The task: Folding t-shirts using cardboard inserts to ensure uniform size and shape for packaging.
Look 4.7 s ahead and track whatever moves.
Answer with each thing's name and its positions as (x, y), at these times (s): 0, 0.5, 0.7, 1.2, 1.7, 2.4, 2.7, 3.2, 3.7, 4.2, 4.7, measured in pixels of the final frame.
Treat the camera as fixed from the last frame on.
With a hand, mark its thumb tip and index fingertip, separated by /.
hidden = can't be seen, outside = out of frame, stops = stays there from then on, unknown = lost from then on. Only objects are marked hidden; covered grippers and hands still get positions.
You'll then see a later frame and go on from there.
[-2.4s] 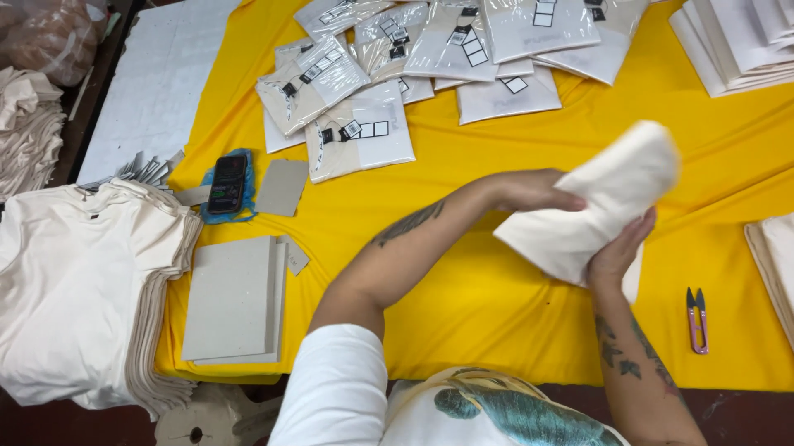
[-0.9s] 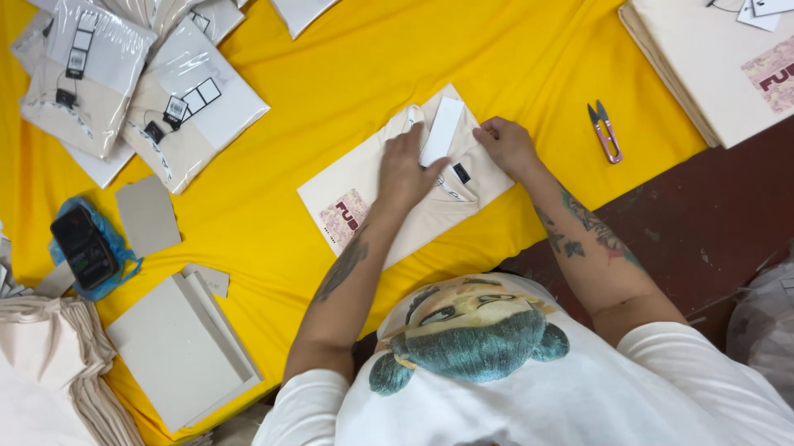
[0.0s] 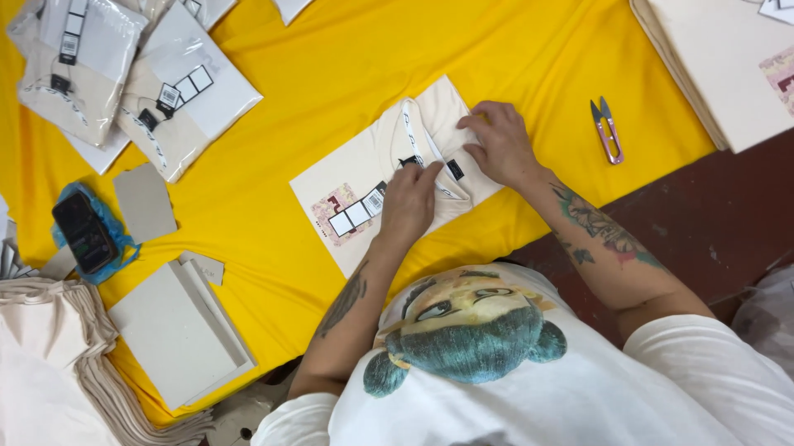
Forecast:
folded cream FUBU t-shirt: (391, 177) (395, 177) (393, 178) (385, 189) (378, 191) (377, 190) (370, 192) (369, 198) (373, 200) (382, 208) (415, 167)
left hand: (432, 181)/(441, 166) (439, 157)/(423, 150) (414, 147)/(407, 141) (395, 139)/(399, 139) (398, 139)/(401, 140) (426, 201)/(438, 194) (443, 215)/(455, 216) (442, 232)/(453, 231) (452, 232)/(461, 228) (401, 185)/(405, 172) (366, 208)/(368, 211)
right hand: (468, 141)/(461, 125) (451, 142)/(471, 115) (444, 140)/(452, 127) (430, 151)/(407, 128) (403, 170)/(384, 148) (461, 198)/(457, 191) (449, 198)/(440, 200) (446, 218)/(444, 214) (424, 211)/(427, 219) (446, 203)/(455, 190) (440, 73)/(450, 62)

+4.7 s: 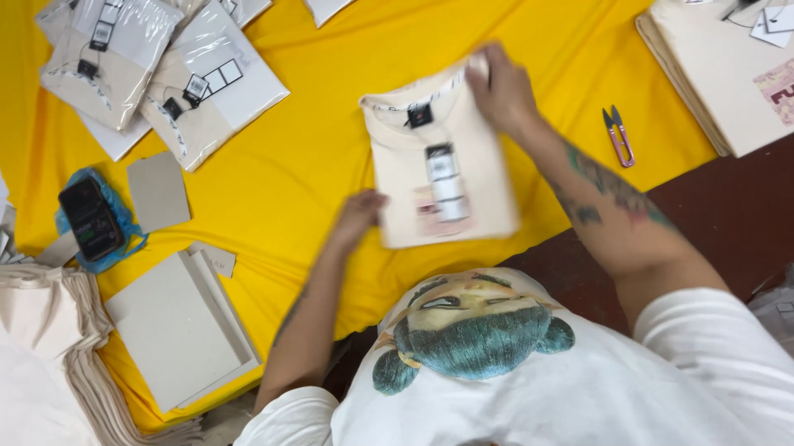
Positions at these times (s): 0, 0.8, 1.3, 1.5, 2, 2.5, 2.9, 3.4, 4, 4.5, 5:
folded cream FUBU t-shirt: (438, 159) (477, 154) (472, 157) (475, 156) (484, 156) (485, 146) (486, 148) (482, 147) (476, 157) (577, 109) outside
left hand: (386, 199)/(388, 202) (400, 201)/(405, 197) (397, 171)/(414, 163) (412, 180)/(424, 164) (418, 175)/(427, 164) (438, 150)/(449, 130) (437, 91)/(428, 103) (405, 161)/(399, 166) (409, 180)/(394, 153) (482, 110)/(477, 89) outside
right hand: (471, 67)/(479, 59) (440, 199)/(447, 162) (446, 183)/(450, 149) (439, 188)/(447, 154) (419, 173)/(412, 170) (438, 186)/(439, 151) (430, 204)/(417, 166) (425, 213)/(418, 164) (510, 165)/(549, 136) (602, 165)/(605, 146) outside

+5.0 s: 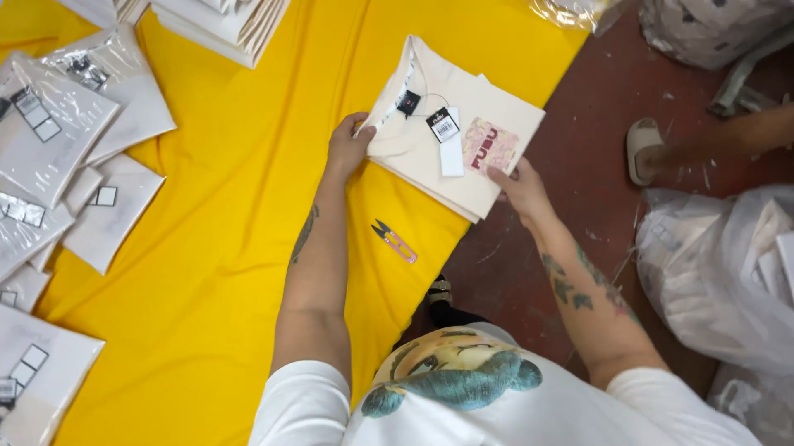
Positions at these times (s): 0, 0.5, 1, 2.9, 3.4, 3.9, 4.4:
folded cream FUBU t-shirt: (454, 128) (443, 183) stops
unfolded cream t-shirt: outside outside outside outside outside (159, 436) (146, 408)
left hand: (371, 128)/(365, 115) (229, 354)/(227, 342) outside outside outside outside outside
right hand: (486, 166)/(500, 157) (385, 212)/(392, 195) outside unknown

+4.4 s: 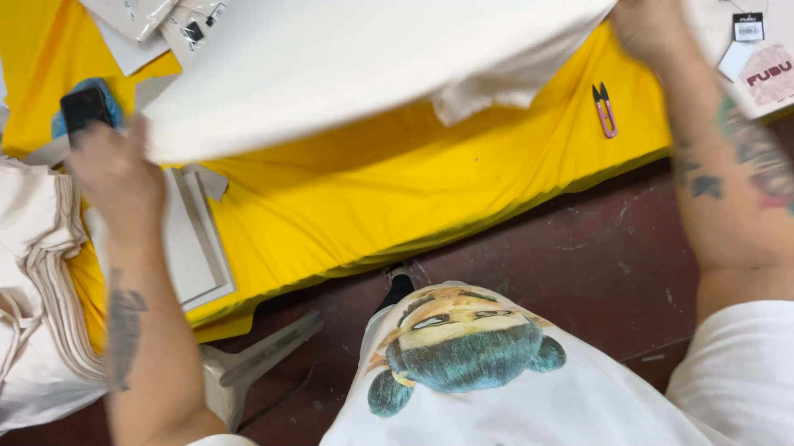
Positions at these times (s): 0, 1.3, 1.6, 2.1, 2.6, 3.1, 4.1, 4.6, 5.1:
unfolded cream t-shirt: (372, 62) (386, 159) (369, 156) (376, 145) (376, 145) (382, 149) stops
pink thread snips: (604, 110) (604, 110) (604, 110) (598, 114) (488, 131) (476, 139) (476, 137) (543, 160) (571, 80)
left hand: (128, 152)/(133, 120) (266, 282)/(262, 297) (249, 238)/(240, 242) (396, 187)/(395, 180) (505, 127)/(512, 124) (487, 139)/(475, 130) (487, 133)/(477, 128) (565, 144)/(549, 145) (369, 157)/(358, 137)

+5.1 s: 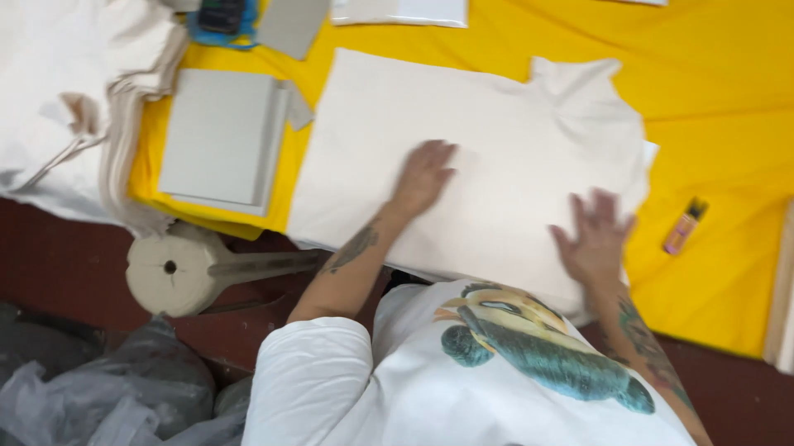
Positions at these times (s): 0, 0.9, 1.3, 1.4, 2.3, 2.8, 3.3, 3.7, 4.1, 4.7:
grey cardboard sheet: (217, 136) (215, 131) (205, 129) (207, 128) (515, 192) (574, 213) (586, 214) (581, 214) stops
left hand: (452, 171)/(454, 148) (265, 132)/(253, 123) (251, 131)/(248, 125) (247, 132)/(249, 124) (522, 203)/(536, 183) (604, 177)/(622, 161) (609, 176)/(629, 163) (607, 176)/(624, 166) (611, 185)/(625, 165) (614, 199)/(637, 194)
right hand: (557, 225)/(578, 196) (600, 287)/(613, 307) (646, 249)/(654, 251) (653, 217)/(653, 214) (546, 243)/(552, 233) (600, 280)/(630, 276) (557, 241)/(593, 223) (548, 229)/(586, 207) (545, 231)/(584, 208) (542, 232)/(580, 211)

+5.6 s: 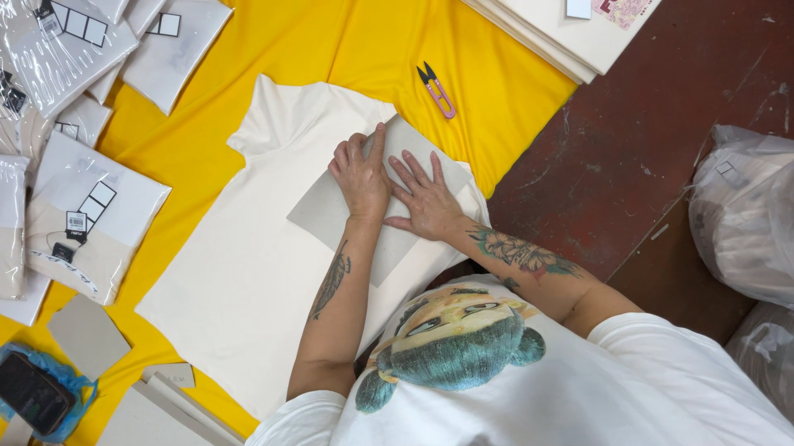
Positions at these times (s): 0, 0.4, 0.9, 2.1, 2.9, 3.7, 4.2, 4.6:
grey cardboard sheet: (378, 198) (379, 197) (379, 202) (388, 173) (346, 184) (164, 425) stops
grey cardboard sheet: hidden hidden hidden hidden (377, 209) (364, 192) (379, 183) (383, 181)
left hand: (374, 154)/(382, 127) (373, 153)/(380, 122) (388, 150)/(399, 107) (370, 102)/(384, 82) (286, 157)/(282, 139) (175, 313)/(159, 308) (347, 141)/(338, 126) (346, 137)/(340, 130)
right hand: (382, 224)/(382, 179) (382, 224)/(381, 179) (384, 227)/(381, 182) (382, 221)/(378, 179) (376, 235)/(367, 191) (389, 249)/(365, 190) (382, 225)/(375, 178) (380, 213)/(376, 170)

